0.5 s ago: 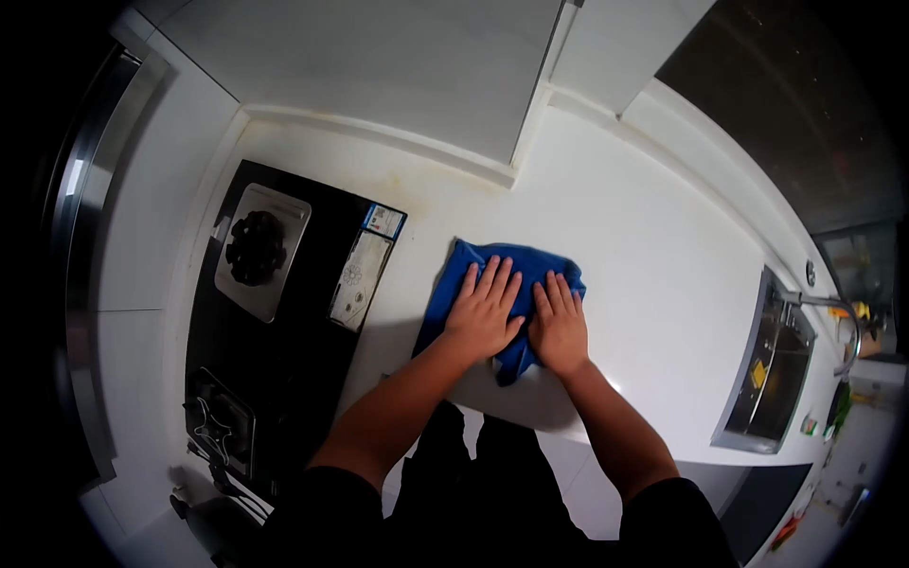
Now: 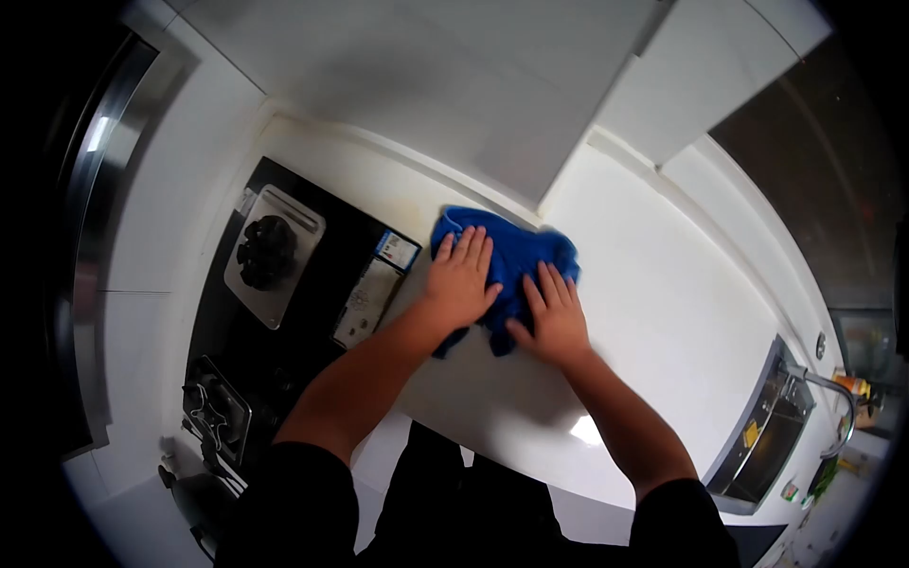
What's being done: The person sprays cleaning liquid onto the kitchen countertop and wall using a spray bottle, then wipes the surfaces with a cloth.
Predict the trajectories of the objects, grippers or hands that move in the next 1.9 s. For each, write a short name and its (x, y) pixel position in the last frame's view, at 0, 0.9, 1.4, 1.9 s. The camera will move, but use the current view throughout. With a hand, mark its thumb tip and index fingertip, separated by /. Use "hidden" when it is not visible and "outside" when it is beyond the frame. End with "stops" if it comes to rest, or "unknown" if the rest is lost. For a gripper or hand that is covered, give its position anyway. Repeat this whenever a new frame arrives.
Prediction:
blue cleaning cloth: (508, 270) (367, 170) (319, 149) (303, 143)
left hand: (498, 283)/(489, 236) (359, 178)/(351, 151) (313, 152)/(313, 133) (298, 157)/(300, 152)
right hand: (518, 317)/(526, 278) (379, 194)/(368, 178) (326, 164)/(320, 153) (313, 164)/(309, 156)

